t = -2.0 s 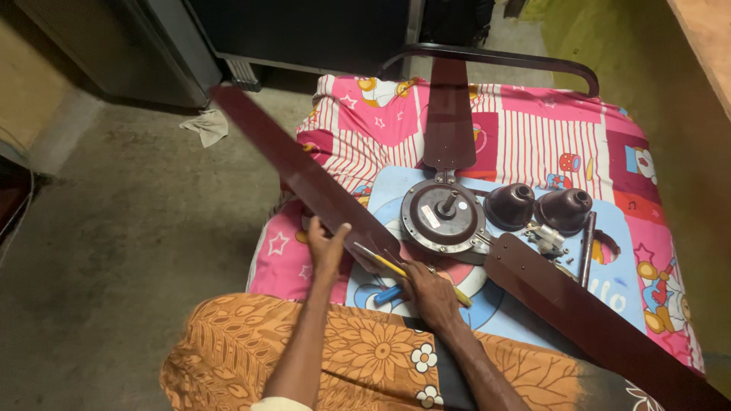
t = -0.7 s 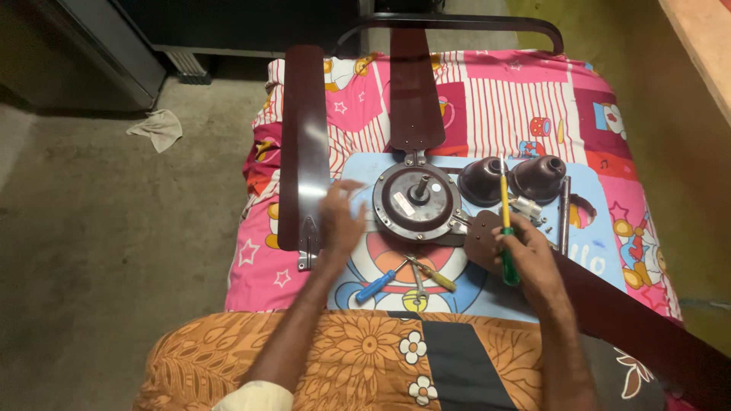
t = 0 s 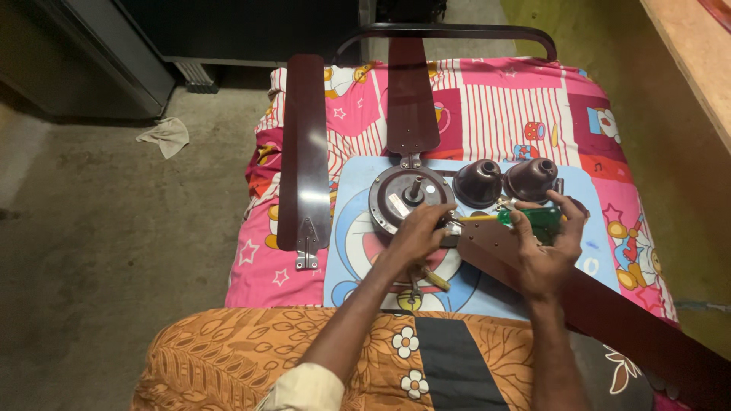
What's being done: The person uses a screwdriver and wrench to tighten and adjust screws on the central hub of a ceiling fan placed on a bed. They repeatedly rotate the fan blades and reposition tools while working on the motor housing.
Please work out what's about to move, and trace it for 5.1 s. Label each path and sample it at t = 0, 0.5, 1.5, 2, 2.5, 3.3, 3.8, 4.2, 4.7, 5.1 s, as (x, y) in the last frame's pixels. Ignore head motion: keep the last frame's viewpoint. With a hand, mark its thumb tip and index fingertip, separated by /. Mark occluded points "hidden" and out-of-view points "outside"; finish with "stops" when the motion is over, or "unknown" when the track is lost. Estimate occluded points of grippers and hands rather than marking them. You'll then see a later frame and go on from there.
green-handled screwdriver with yellow shaft: (500, 217) (477, 202) (472, 194) (467, 194) (466, 191) (463, 201) (458, 204) (467, 199) (458, 200) (456, 204)
right hand: (514, 214)/(547, 195) (483, 190)/(501, 160) (464, 178)/(487, 156) (460, 177)/(483, 148) (466, 174)/(483, 146) (497, 152)/(484, 185) (475, 159)/(480, 190) (506, 159)/(483, 176) (470, 147)/(480, 180) (474, 158)/(471, 190)

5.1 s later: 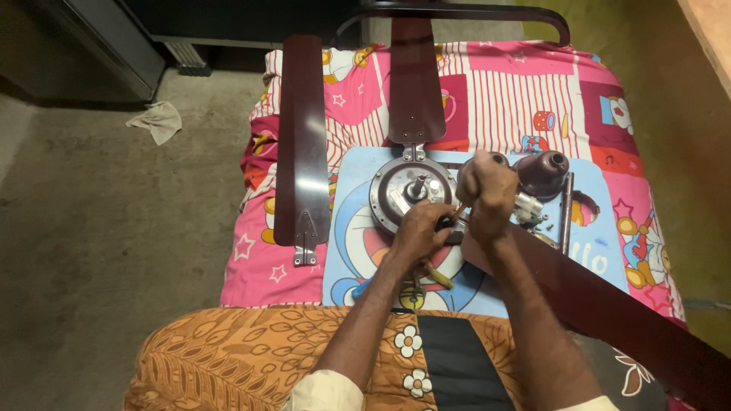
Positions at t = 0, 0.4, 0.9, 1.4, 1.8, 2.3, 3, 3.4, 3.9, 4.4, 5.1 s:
green-handled screwdriver with yellow shaft: (464, 204) (470, 198) (474, 200) (471, 198) (473, 199) (483, 202) (480, 201) (481, 205) (478, 199) (485, 199) (483, 208)
right hand: (485, 156)/(480, 189) (500, 147)/(477, 171) (473, 176)/(498, 156) (471, 183)/(468, 158) (484, 185)/(480, 147) (486, 176)/(504, 172) (479, 182)/(501, 164) (487, 205)/(485, 186) (478, 188)/(493, 152) (491, 182)/(497, 162) (484, 202)/(483, 184)

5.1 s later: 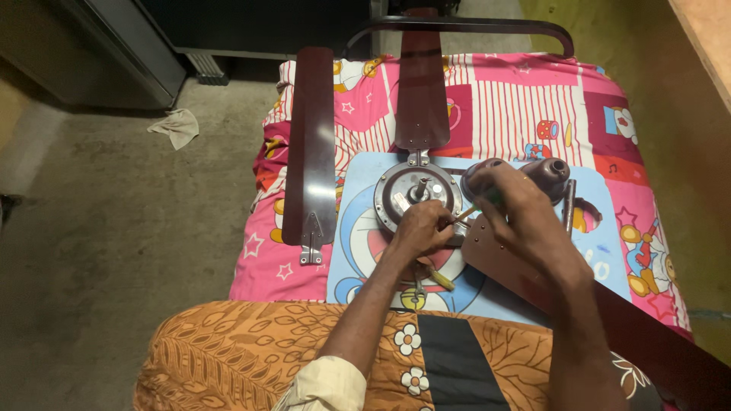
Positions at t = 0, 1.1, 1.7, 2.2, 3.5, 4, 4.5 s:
green-handled screwdriver with yellow shaft: (476, 207) (525, 195) (596, 224) (599, 224) (590, 226) stops
left hand: (451, 229)/(450, 221) (449, 227)/(451, 220) (456, 221)/(444, 222) (452, 225)/(449, 220) (454, 228)/(452, 212) (462, 218)/(447, 219) (456, 222)/(445, 220)
right hand: (477, 201)/(476, 184) (548, 173)/(569, 153) (658, 210)/(663, 216) (658, 203)/(664, 210) (641, 204)/(650, 208) stops

